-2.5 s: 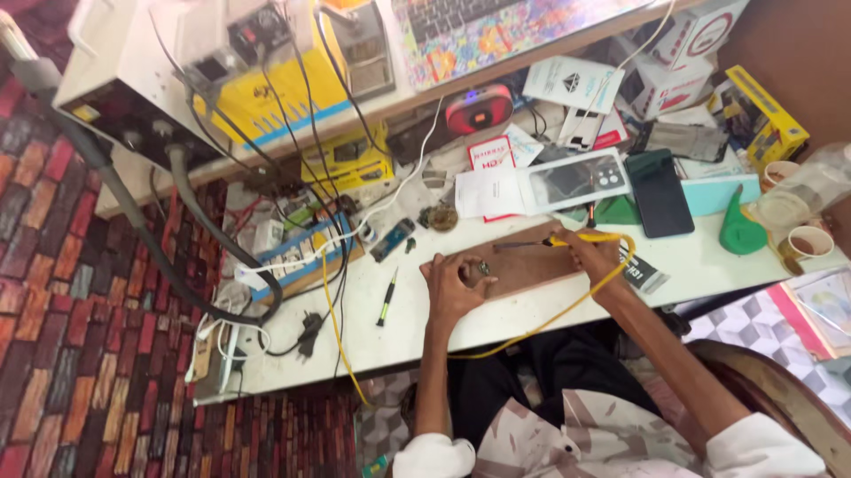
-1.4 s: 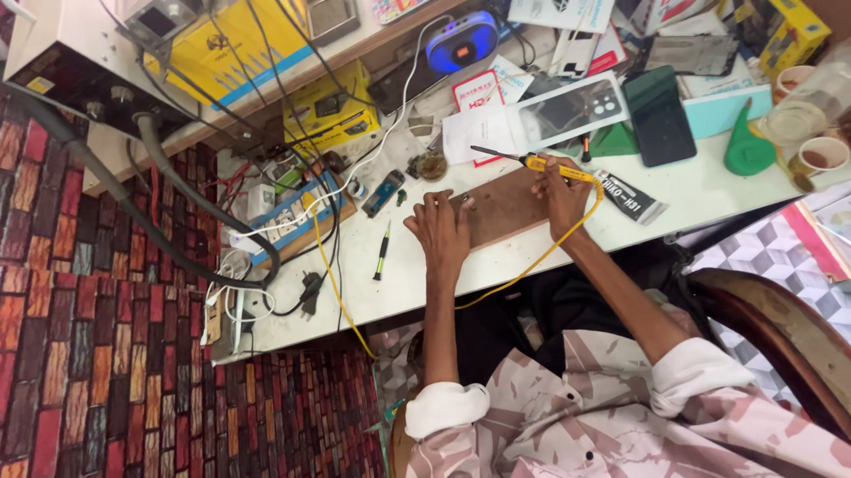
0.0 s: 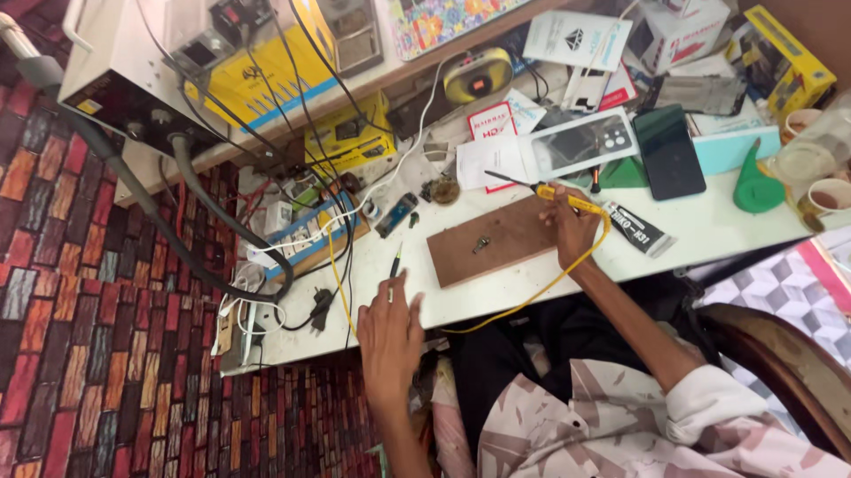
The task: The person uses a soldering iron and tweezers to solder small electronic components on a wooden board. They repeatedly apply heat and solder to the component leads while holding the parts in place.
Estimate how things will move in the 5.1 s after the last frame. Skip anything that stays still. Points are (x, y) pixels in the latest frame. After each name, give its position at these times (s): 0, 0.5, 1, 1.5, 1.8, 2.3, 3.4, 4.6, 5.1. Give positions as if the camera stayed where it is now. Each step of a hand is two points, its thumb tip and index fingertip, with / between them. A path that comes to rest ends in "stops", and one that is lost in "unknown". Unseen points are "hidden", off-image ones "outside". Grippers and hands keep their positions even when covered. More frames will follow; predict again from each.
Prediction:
yellow soldering iron: (548, 193) (550, 197) (553, 195) (551, 196) (553, 198) (547, 201) (561, 213) (571, 204) (566, 207)
black and green precision screwdriver: (395, 266) (393, 269) (410, 261) (484, 236) (414, 265) (410, 266) (460, 230) stops
left hand: (418, 297)/(401, 268) (393, 286)/(385, 288) (411, 274)/(416, 279) (470, 248)/(472, 252) (419, 274)/(409, 274) (418, 274)/(412, 283) (451, 227)/(454, 227) (446, 222)/(453, 220) (448, 222)/(456, 218)
right hand: (561, 187)/(549, 186) (560, 190)/(549, 187) (558, 191)/(554, 185) (560, 192)/(552, 188) (556, 198)/(551, 196) (547, 209)/(546, 190) (598, 191)/(570, 214) (603, 170)/(590, 196) (613, 168)/(583, 199)

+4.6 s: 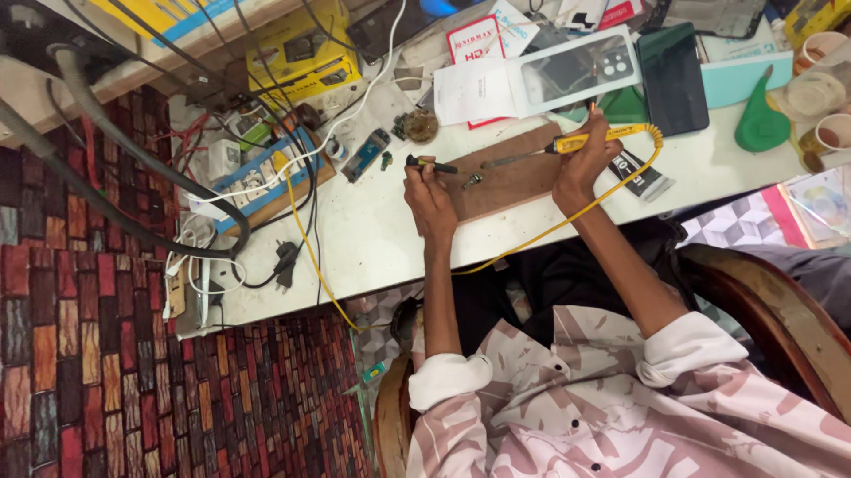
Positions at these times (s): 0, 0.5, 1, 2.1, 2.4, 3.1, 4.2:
yellow soldering iron: (564, 145) (559, 148) (554, 149) (532, 138) (500, 148) (502, 146) (510, 144)
black and green precision screwdriver: (439, 167) (440, 166) (440, 165) (435, 168) (435, 168) (380, 224) (404, 206)
left hand: (427, 165)/(434, 162) (429, 165)/(436, 161) (430, 169)/(438, 164) (437, 170)/(438, 170) (438, 173)/(438, 169) (384, 224)/(387, 207) (465, 189)/(455, 177)
right hand: (603, 105)/(585, 135) (614, 103)/(578, 139) (605, 101)/(572, 137) (549, 96)/(545, 135) (487, 126)/(511, 142) (479, 141)/(499, 148) (482, 140)/(502, 148)

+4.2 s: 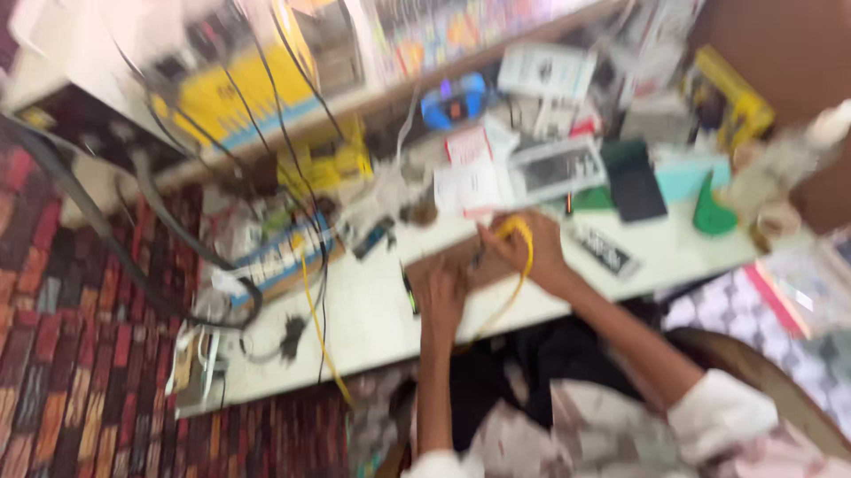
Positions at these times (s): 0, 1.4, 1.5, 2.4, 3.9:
yellow soldering iron: (500, 232) (551, 219) (566, 218) (532, 224) (468, 212)
left hand: (462, 270)/(453, 260) (470, 272)/(461, 268) (469, 274)/(460, 271) (439, 269)/(436, 257) (411, 309)/(383, 293)
right hand: (476, 229)/(493, 236) (572, 216)/(559, 215) (592, 214)/(574, 213) (555, 209)/(542, 219) (467, 215)/(467, 208)

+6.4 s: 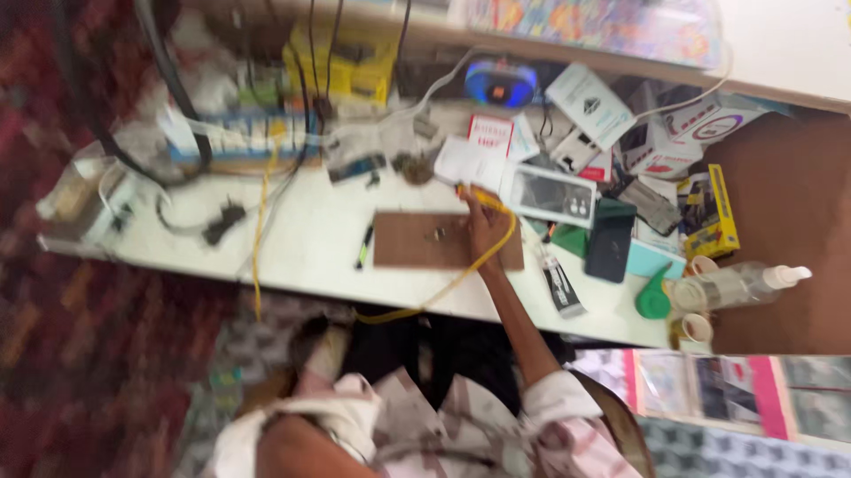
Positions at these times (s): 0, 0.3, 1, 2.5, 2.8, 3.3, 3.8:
yellow soldering iron: (471, 194) (473, 195) (464, 191) (512, 245) stops
black and green precision screwdriver: (364, 244) (364, 244) (364, 244) (413, 214) (409, 214) (416, 215) (417, 216)
left hand: outside/(823, 440) (503, 438)/(575, 394) (343, 268)/(361, 253) (403, 208)/(407, 209) (397, 207)/(402, 205) (409, 208)/(412, 207) (410, 208)/(413, 207)
right hand: (472, 192)/(474, 182) (469, 195)/(470, 191) (476, 193)/(473, 187) (544, 237)/(526, 246) (541, 238)/(524, 253) stops

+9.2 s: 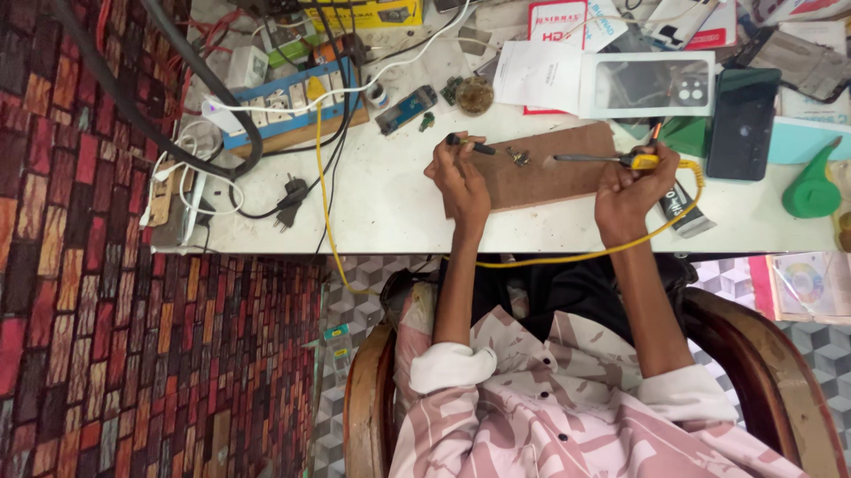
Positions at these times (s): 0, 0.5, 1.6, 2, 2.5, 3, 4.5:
yellow soldering iron: (630, 161) (642, 151) (661, 177) (655, 182) (657, 182) (642, 157) (606, 144)
black and green precision screwdriver: (476, 146) (476, 150) (488, 176) (487, 157) (503, 151) (490, 143) (490, 152)
small circuit board piece: (520, 158) (518, 177) (518, 179) (520, 169) (516, 164) (517, 171) (517, 171)
left hand: (466, 146)/(466, 134) (466, 144)/(469, 136) (471, 175)/(479, 160) (471, 153)/(477, 143) (486, 147)/(491, 138) (476, 145)/(481, 133) (477, 151)/(476, 135)
right hand: (666, 138)/(650, 153) (690, 136)/(655, 147) (693, 171)/(672, 174) (696, 181)/(668, 180) (705, 189)/(673, 176) (676, 162)/(657, 150) (653, 111)/(640, 141)

